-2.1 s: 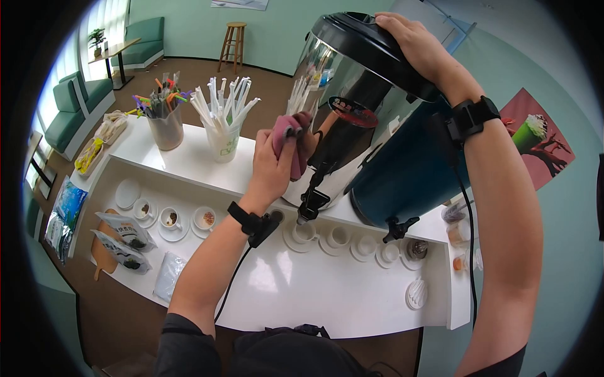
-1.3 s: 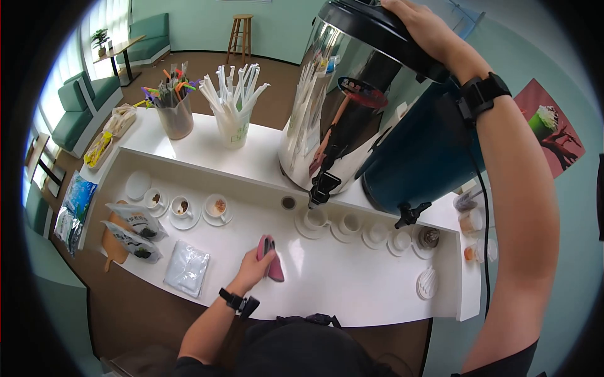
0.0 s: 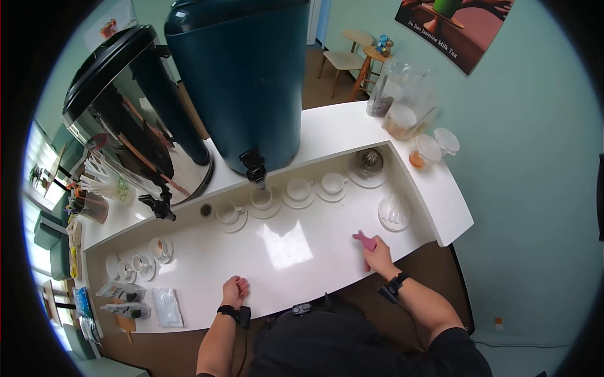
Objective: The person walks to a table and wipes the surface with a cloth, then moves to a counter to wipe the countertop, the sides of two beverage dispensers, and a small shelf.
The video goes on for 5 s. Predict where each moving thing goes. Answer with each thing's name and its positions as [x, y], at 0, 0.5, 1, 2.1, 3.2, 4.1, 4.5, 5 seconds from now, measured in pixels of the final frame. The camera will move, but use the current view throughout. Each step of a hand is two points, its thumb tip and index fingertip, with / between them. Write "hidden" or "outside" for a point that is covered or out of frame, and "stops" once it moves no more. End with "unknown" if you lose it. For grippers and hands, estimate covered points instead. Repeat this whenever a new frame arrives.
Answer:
pink cleaning cloth: [365, 243] [364, 226] [339, 225] [318, 225] [300, 257] [307, 270] [351, 251] [352, 258]
left hand: [236, 276]/[242, 278] [252, 277]/[226, 285] [253, 273]/[223, 284] [207, 272]/[196, 289] unknown
right hand: [363, 250]/[368, 247] [357, 241]/[361, 225] [328, 240]/[328, 221] [309, 238]/[311, 220] [296, 271]/[292, 251] [307, 285]/[298, 266] [346, 265]/[344, 245] [345, 268]/[351, 247]

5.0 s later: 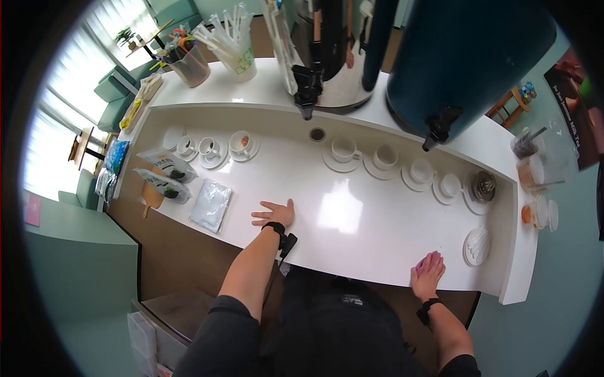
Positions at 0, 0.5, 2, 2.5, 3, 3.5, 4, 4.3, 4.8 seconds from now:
pink cleaning cloth: [427, 265] [329, 243] [205, 213] [332, 243] [408, 255] [451, 261] [478, 288] [468, 297] [513, 325]
flat silvery plastic packet: [210, 205] [211, 201] [180, 236] [218, 207] stops
left hand: [289, 201]/[261, 204] [217, 220]/[204, 208] [176, 245]/[176, 239] [211, 215]/[210, 207] [226, 216]/[221, 206] [312, 247]/[307, 241] [325, 256]/[318, 249] [326, 257]/[318, 250] [333, 255]/[319, 251]
right hand: [415, 270]/[432, 254] [315, 257]/[327, 232] [205, 231]/[198, 213] [313, 251]/[327, 231] [393, 253]/[413, 244] [438, 264]/[452, 252] [474, 291]/[482, 285] [464, 300]/[468, 294] [517, 323]/[526, 317]

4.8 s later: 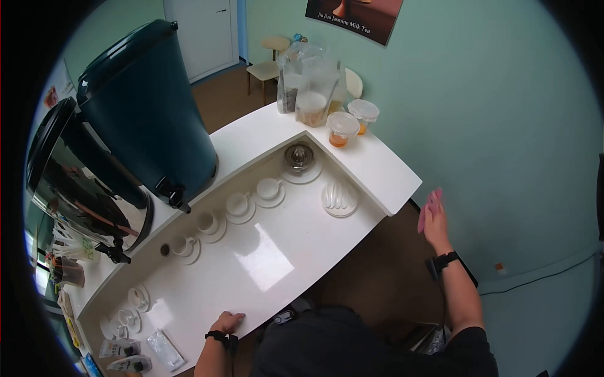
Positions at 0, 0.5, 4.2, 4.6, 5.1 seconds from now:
pink cleaning cloth: [427, 212] [335, 175] [429, 350] [432, 339] [453, 340]
left hand: [243, 315]/[236, 320] [241, 315]/[235, 320] [283, 295]/[278, 302] [320, 286]/[315, 293] [299, 279]/[297, 283]
right hand: [427, 207]/[432, 194] [329, 187]/[330, 168] [435, 348]/[442, 341] [437, 340]/[442, 337] [455, 343]/[462, 330]

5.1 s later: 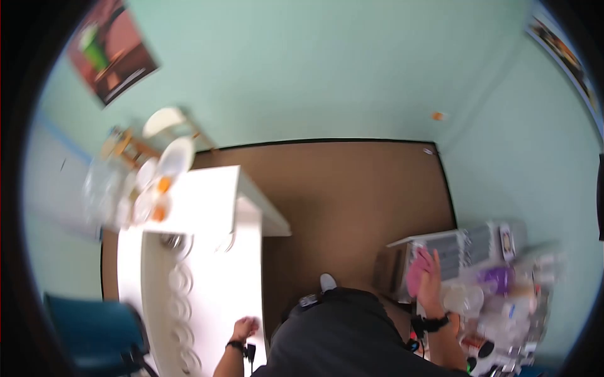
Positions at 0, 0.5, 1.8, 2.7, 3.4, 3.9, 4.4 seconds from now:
pink cleaning cloth: [418, 272] [328, 274] [213, 308] [223, 315] [228, 356] [214, 326] [221, 346]
left hand: [252, 318]/[255, 321] [243, 358]/[248, 357] [238, 363]/[246, 362] outside outside outside outside
right hand: [424, 273]/[422, 254] [333, 267]/[316, 248] [203, 300]/[200, 295] [235, 326]/[216, 315] [242, 360]/[228, 362] [229, 337]/[212, 331] [236, 352]/[221, 353]

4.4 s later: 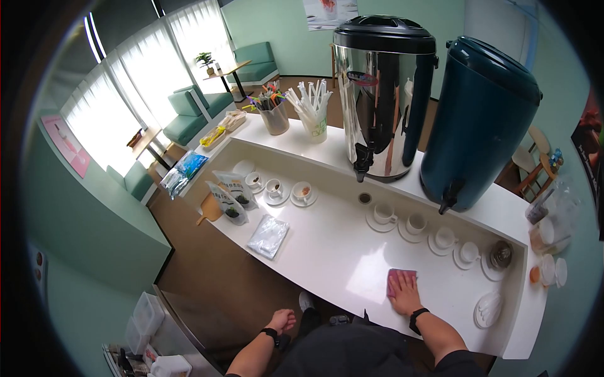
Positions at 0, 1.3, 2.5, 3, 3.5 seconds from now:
pink cleaning cloth: [401, 283] [394, 284] [312, 258] [381, 278] hidden
left hand: [290, 310]/[293, 313] [301, 279]/[301, 281] [293, 261]/[298, 264] [292, 256]/[294, 260] unknown
right hand: [389, 296]/[393, 277] [378, 297]/[386, 279] [305, 273]/[303, 257] [366, 286]/[373, 270] unknown

